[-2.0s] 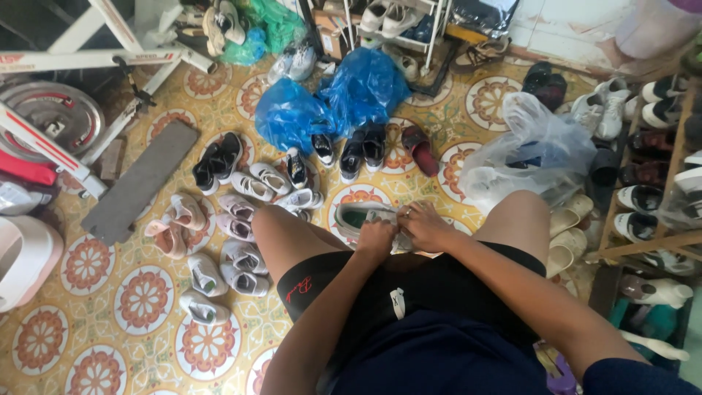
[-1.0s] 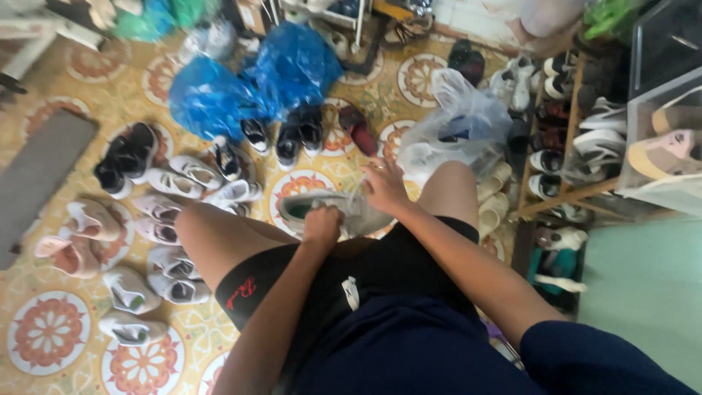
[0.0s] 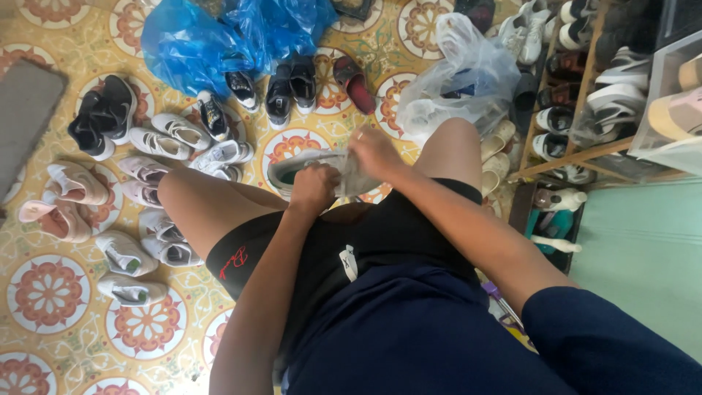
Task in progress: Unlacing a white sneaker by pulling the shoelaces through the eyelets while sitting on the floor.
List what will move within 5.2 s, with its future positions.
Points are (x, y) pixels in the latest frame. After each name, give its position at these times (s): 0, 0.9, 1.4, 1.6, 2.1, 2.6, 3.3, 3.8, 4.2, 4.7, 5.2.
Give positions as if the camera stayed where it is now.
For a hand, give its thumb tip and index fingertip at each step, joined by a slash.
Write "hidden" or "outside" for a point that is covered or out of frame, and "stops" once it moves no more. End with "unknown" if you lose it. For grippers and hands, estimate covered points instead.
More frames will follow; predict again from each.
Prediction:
white sneaker with green insole: (325, 173) (336, 165) (335, 166) (336, 164) (322, 167) (324, 167) (325, 150) (314, 151) (315, 144) (310, 149) (309, 139)
white shoelace: (349, 167) (381, 137) (379, 137) (379, 138) (338, 162) (336, 162) (333, 143) (314, 152) (318, 143) (310, 156) (320, 143)
left hand: (334, 183)/(336, 181) (333, 182)/(336, 185) (332, 183)/(339, 188) (335, 186)/(340, 182) (329, 186)/(337, 183) (333, 184)/(342, 182) (319, 154)/(316, 148) (289, 145)/(285, 144) (306, 151)/(306, 147) (284, 144)/(283, 145) (294, 143)/(292, 143)
right hand: (350, 148)/(353, 151) (422, 83)/(422, 89) (417, 79)/(419, 83) (417, 78)/(414, 76) (341, 164)/(344, 168) (338, 161)/(342, 163) (337, 149)/(336, 155) (334, 173)/(338, 177) (317, 155)/(325, 155) (326, 176)/(337, 184) (359, 162)/(366, 166)

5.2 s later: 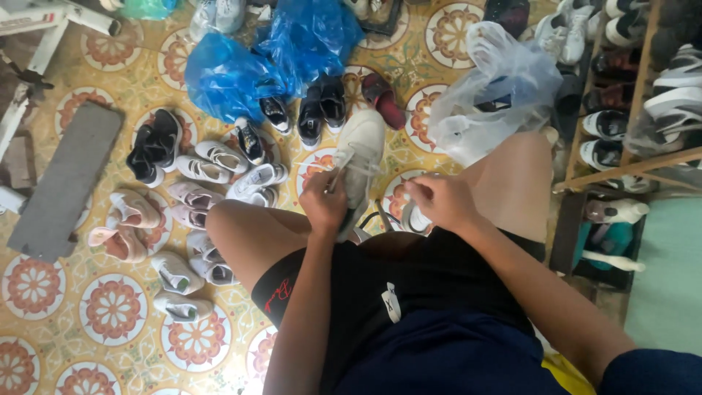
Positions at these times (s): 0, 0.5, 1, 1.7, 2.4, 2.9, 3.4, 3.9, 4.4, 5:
white sneaker with green insole: (356, 167) (364, 166) (338, 164) (320, 156) (365, 167) (365, 166) (354, 159) (356, 163) (355, 161) (353, 168)
white shoelace: (367, 170) (361, 162) (359, 170) (327, 145) (374, 156) (366, 147) (356, 155) (348, 154) (359, 161) (359, 163)
left hand: (341, 171)/(339, 172) (353, 172)/(350, 175) (320, 163)/(316, 168) (303, 165)/(304, 171) (352, 169)/(348, 172) (355, 171)/(353, 177) (366, 161)/(366, 164) (331, 160)/(325, 169) (368, 176)/(355, 165) (349, 170)/(351, 173)
right hand: (410, 189)/(416, 192) (357, 176)/(357, 170) (400, 191)/(416, 191) (429, 182)/(429, 175) (374, 179)/(387, 164) (382, 170)/(393, 177) (377, 177)/(383, 177) (378, 168)/(391, 177) (376, 171)/(386, 178) (385, 174)/(390, 174)

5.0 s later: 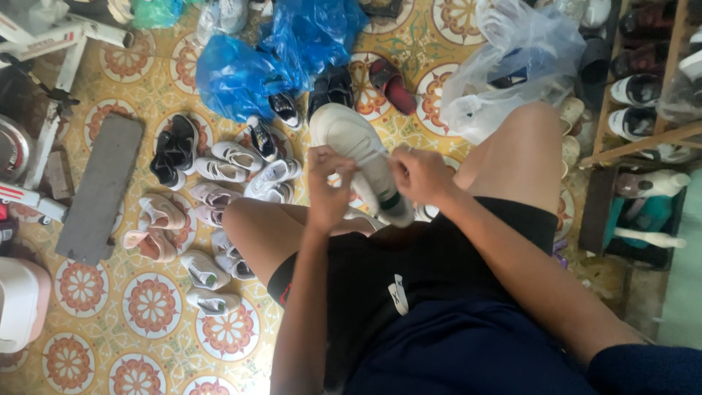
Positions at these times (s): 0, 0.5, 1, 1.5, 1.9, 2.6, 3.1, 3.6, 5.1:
white sneaker with green insole: (360, 161) (372, 164) (376, 163) (383, 161) (403, 144) (367, 156) (366, 156) (387, 153) (371, 151)
white shoelace: (362, 157) (357, 175) (381, 155) (382, 149) (352, 159) (369, 151) (367, 146) (375, 165) (376, 137)
left hand: (352, 165)/(355, 168) (357, 189)/(339, 169) (377, 159)/(376, 160) (383, 157)/(382, 159) (309, 190)/(308, 188) (378, 160)/(373, 151) (377, 153)/(379, 156) (359, 187)/(361, 191) (364, 185)/(360, 178)
right hand: (392, 166)/(398, 165) (399, 161)/(403, 165) (397, 162)/(395, 160) (407, 156)/(411, 161) (427, 141)/(436, 150) (397, 162)/(397, 163) (393, 159)/(395, 161) (415, 150)/(422, 155) (392, 154)/(400, 152)

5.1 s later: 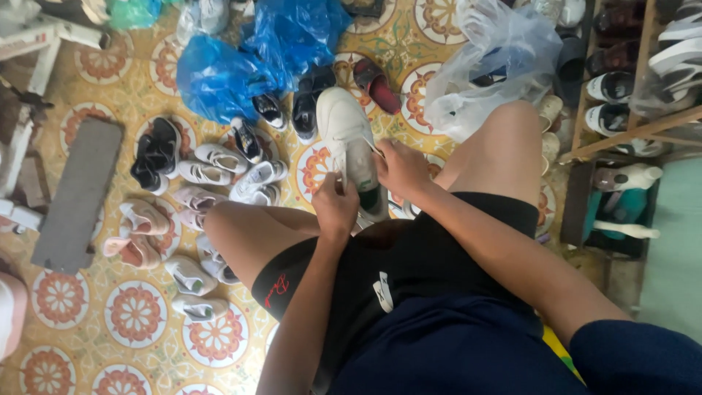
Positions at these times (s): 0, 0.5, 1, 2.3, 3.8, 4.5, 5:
white sneaker with green insole: (352, 151) (351, 144) (357, 145) (356, 146) (351, 158) (315, 165) (331, 158)
white shoelace: (356, 137) (350, 137) (354, 137) (353, 137) (381, 131) (407, 115) (327, 139)
left hand: (346, 185)/(342, 178) (350, 185)/(346, 174) (349, 182)/(347, 174) (346, 185)/(343, 174) (333, 184)/(330, 175) (286, 185)/(284, 179) (320, 179)/(321, 180)
right hand: (374, 154)/(382, 151) (352, 158)/(351, 148) (359, 142)/(363, 148) (363, 143)/(366, 152) (407, 133)/(408, 125) (491, 92)/(496, 100) (368, 141)/(367, 136)

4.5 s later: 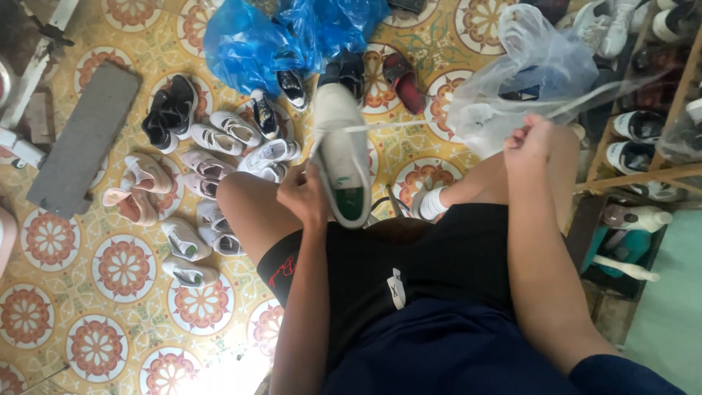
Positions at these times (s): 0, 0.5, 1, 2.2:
white sneaker with green insole: (342, 154) (361, 150) (382, 158) (311, 122)
white shoelace: (439, 121) (361, 130) (384, 135) (501, 92)
left hand: (311, 169)/(309, 163) (346, 168)/(347, 169) (369, 180)/(361, 168) (255, 151)/(242, 133)
right hand: (529, 112)/(532, 121) (401, 139)/(401, 134) (390, 140)/(394, 138) (673, 50)/(684, 52)

